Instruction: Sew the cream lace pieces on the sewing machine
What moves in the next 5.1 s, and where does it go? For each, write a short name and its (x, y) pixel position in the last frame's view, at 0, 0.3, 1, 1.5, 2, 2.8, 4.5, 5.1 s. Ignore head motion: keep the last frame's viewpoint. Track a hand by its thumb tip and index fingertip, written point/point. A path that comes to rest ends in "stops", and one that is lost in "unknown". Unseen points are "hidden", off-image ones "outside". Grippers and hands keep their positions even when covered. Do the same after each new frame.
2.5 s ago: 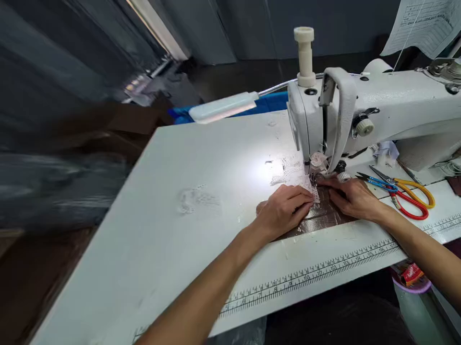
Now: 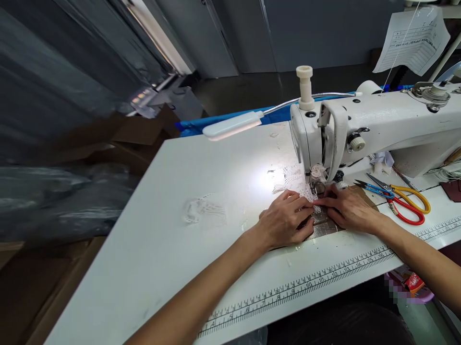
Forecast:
cream lace piece: (300, 189) (299, 188) (295, 184) (292, 179) (290, 178) (281, 168) (289, 162) (293, 176)
left hand: (313, 216)/(315, 215) (311, 214)/(314, 212) (311, 212)/(314, 202) (311, 211)/(312, 194) (311, 211)/(312, 192) (263, 195)/(256, 179) (301, 181)/(306, 180) (311, 227)/(310, 214)
right hand: (327, 208)/(312, 203) (324, 205)/(312, 199) (327, 207)/(313, 201) (324, 201)/(320, 201) (324, 194)/(322, 193) (331, 204)/(324, 194) (335, 204)/(337, 199) (330, 199)/(346, 201)

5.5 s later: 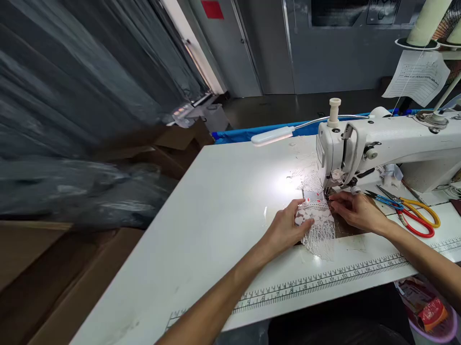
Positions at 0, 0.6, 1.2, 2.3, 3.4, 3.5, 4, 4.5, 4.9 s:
left hand: (315, 219)/(309, 202) (309, 212)/(300, 200) (311, 217)/(300, 199) (313, 218)/(301, 201) (306, 210)/(303, 198) (315, 209)/(315, 209) (324, 221)/(325, 210) (323, 212)/(327, 201) (322, 212)/(327, 200)
right hand: (330, 204)/(324, 203) (331, 213)/(321, 203) (335, 215)/(327, 213) (341, 225)/(324, 225) (341, 224)/(324, 225) (341, 225)/(324, 225) (340, 225)/(324, 226) (338, 219)/(323, 217) (338, 218)/(323, 217)

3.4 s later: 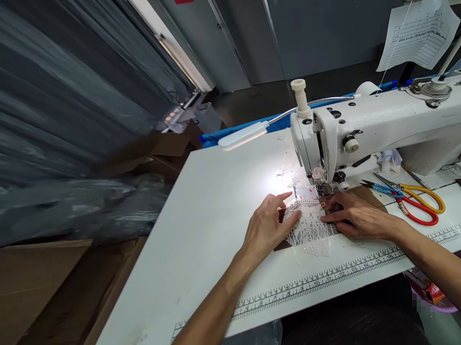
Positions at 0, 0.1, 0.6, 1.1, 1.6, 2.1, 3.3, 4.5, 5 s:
cream lace piece: (308, 223) (310, 224) (314, 222) (314, 215) (313, 215) (313, 214) (309, 202) stops
left hand: (297, 210)/(294, 196) (305, 209)/(307, 207) (318, 220)/(319, 207) (316, 209)/(320, 196) (315, 210)/(320, 196) (317, 208)/(319, 199) (308, 185)/(309, 177) (315, 209)/(318, 210) (315, 215)/(318, 218)
right hand: (336, 221)/(318, 223) (336, 221)/(318, 223) (335, 222)/(319, 223) (333, 215)/(317, 215) (332, 214)/(317, 215) (333, 213)/(317, 212) (330, 208)/(315, 203) (327, 209)/(325, 208) (333, 225)/(320, 222)

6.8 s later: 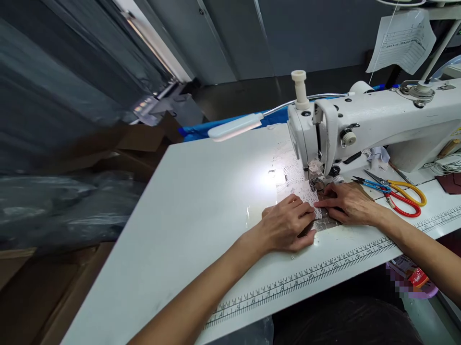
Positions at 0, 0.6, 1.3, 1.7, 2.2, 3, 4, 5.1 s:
cream lace piece: (285, 160) (285, 160) (285, 160) (285, 160) (285, 160) (285, 160) (285, 160) (262, 159)
cream lace piece: (302, 196) (299, 191) (296, 188) (296, 187) (294, 188) (293, 186) (283, 216) (251, 207)
blue thread snips: (372, 185) (372, 185) (372, 185) (372, 185) (372, 185) (368, 184) (316, 198) (328, 202)
left hand: (314, 227)/(314, 220) (310, 224)/(315, 213) (313, 218)/(314, 202) (313, 216)/(312, 195) (313, 214)/(310, 193) (316, 210)/(307, 180) (297, 237)/(283, 214) (247, 191)/(231, 203)
right hand: (326, 208)/(314, 205) (324, 204)/(312, 201) (323, 202)/(312, 197) (323, 201)/(312, 194) (329, 177)/(330, 188) (361, 187)/(358, 181) (319, 199)/(312, 192) (311, 222)/(296, 213)

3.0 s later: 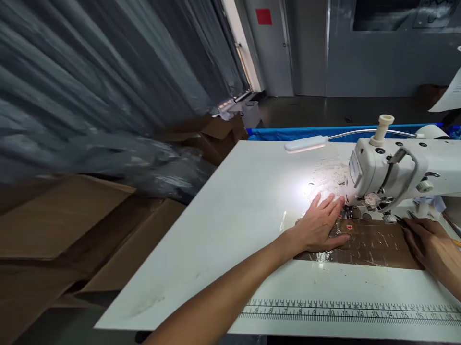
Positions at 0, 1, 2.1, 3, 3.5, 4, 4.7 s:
cream lace piece: (330, 173) (330, 173) (314, 173) (295, 168) (232, 150) hidden hidden
cream lace piece: (331, 204) (315, 231) (294, 214) (259, 191) (202, 164) hidden hidden
blue thread snips: (413, 228) (354, 225) (378, 238) (378, 238) (378, 238) hidden hidden
left hand: (349, 236)/(345, 202) (325, 259)/(314, 228) (295, 199)/(280, 205) (258, 180)/(248, 174) (203, 148)/(197, 149) (192, 184)/(184, 183) (199, 257)/(189, 240)
right hand: (404, 229)/(398, 220) (354, 225)/(347, 216) (345, 250)/(333, 234) (277, 190)/(280, 179) (285, 189)/(282, 182) (281, 191)/(279, 188) (276, 208)/(275, 208)

